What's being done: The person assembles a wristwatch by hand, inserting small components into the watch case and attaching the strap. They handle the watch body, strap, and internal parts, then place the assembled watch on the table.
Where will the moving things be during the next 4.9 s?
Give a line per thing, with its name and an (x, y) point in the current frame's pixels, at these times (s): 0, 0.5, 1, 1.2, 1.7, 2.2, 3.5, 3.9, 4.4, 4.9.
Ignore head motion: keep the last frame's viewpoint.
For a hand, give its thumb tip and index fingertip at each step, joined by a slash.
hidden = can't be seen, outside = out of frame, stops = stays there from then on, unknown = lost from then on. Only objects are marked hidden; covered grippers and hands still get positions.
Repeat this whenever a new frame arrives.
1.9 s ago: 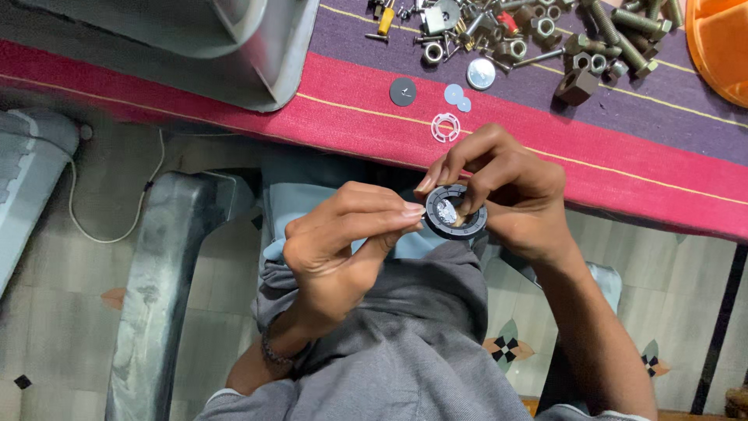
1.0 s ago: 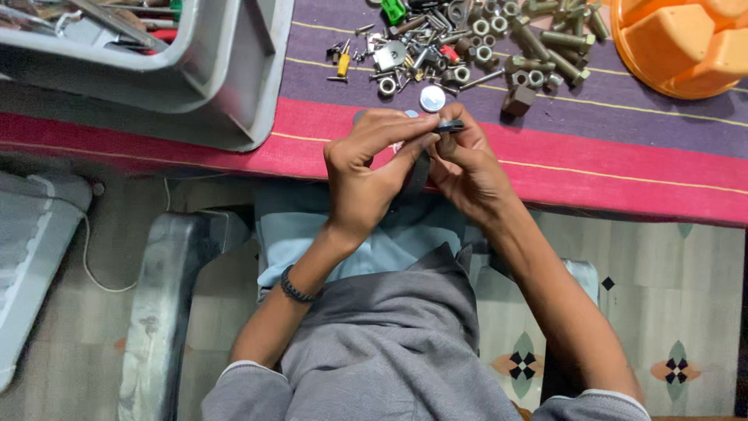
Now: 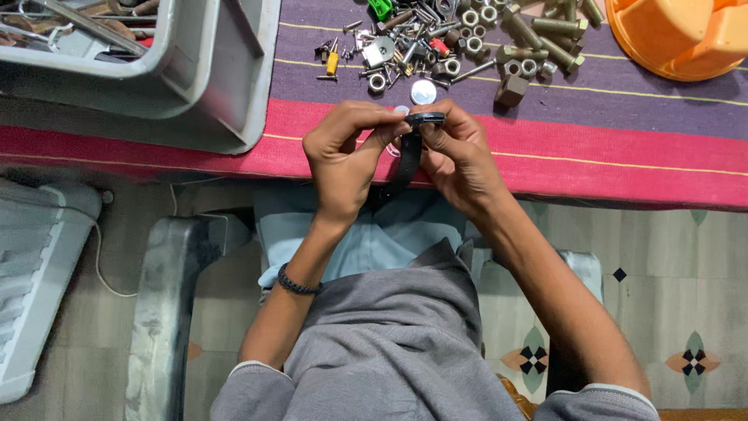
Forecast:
black wristwatch with grey strap: (425, 119) (420, 122) (417, 118) (416, 115) (410, 116) (408, 114) (404, 117) stops
left hand: (404, 127)/(398, 112) (391, 128)/(385, 124) (388, 124)/(389, 115) (386, 119)/(385, 107) (380, 123)/(381, 113) (379, 123)/(378, 115) (376, 132)/(368, 101) (376, 128)/(375, 118) (374, 130)/(375, 120) (373, 123)/(376, 110)
right hand: (428, 125)/(425, 117) (422, 127)/(423, 121) (421, 125)/(417, 116) (420, 121)/(415, 115) (414, 117)/(411, 119) (410, 117)/(405, 113) (405, 119)/(404, 117) (402, 121)/(400, 118) stops

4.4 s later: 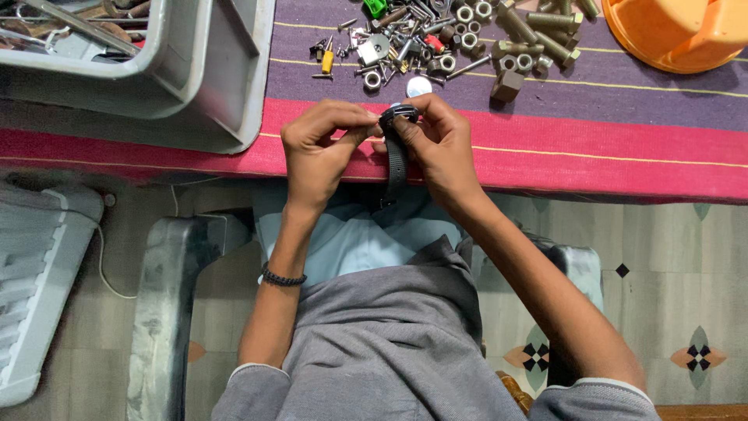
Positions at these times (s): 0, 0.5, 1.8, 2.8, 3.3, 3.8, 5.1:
left hand: (371, 128)/(372, 117) (371, 121)/(373, 107) (370, 134)/(366, 102) (366, 127)/(359, 97) (370, 129)/(365, 100) (369, 126)/(367, 118) (367, 135)/(369, 115)

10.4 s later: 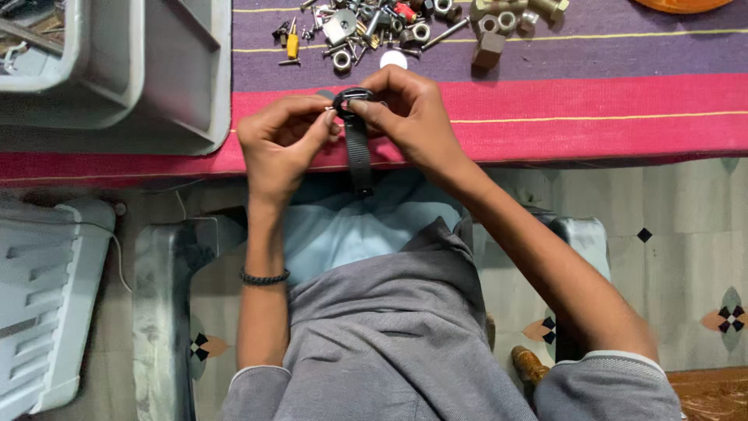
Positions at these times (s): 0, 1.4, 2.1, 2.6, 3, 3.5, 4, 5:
left hand: (330, 114)/(329, 103) (317, 105)/(322, 99) (320, 105)/(322, 99) (322, 109)/(326, 103) stops

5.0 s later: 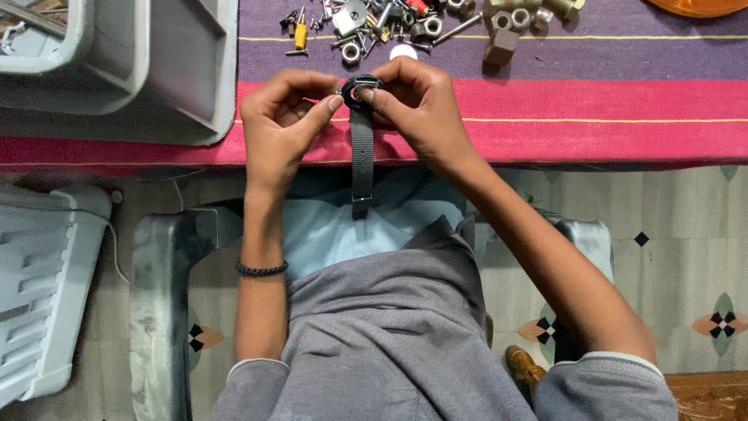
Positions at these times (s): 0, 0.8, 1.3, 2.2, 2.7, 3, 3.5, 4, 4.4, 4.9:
left hand: (334, 99)/(329, 85) (335, 92)/(335, 91) (334, 90)/(330, 94) (331, 88)/(332, 93) (328, 89)/(328, 90) (331, 108)/(322, 82) (322, 100)/(311, 76) (331, 97)/(324, 80) (334, 101)/(332, 75) (339, 116)/(342, 100)

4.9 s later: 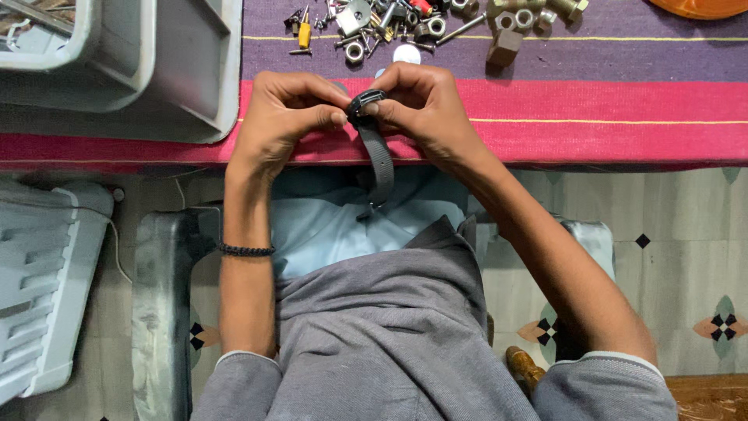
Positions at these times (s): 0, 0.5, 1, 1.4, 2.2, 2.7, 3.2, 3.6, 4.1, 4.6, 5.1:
black wristwatch with grey strap: (366, 105) (366, 104) (365, 100) (362, 100) (360, 88) (352, 94) (349, 96) (350, 96) (350, 96) (349, 97) (355, 89)
left hand: (342, 116)/(345, 100) (341, 109)/(344, 99) (338, 107)/(343, 95) (337, 100)/(344, 95) (328, 91)/(339, 79) (329, 93)/(335, 83) (323, 87)/(326, 88) (324, 88)/(327, 89) (323, 90)/(326, 89) (326, 92)/(329, 88) (333, 83)/(336, 82)
right hand: (373, 106)/(370, 99) (371, 105)/(371, 101) (370, 102)/(371, 100) (369, 111)/(372, 98) (364, 93)/(368, 89) (360, 101)/(356, 90) (356, 97)/(358, 92) (357, 98)/(360, 93) (359, 99)/(360, 94) (350, 99)/(349, 111) (348, 95)/(367, 63)

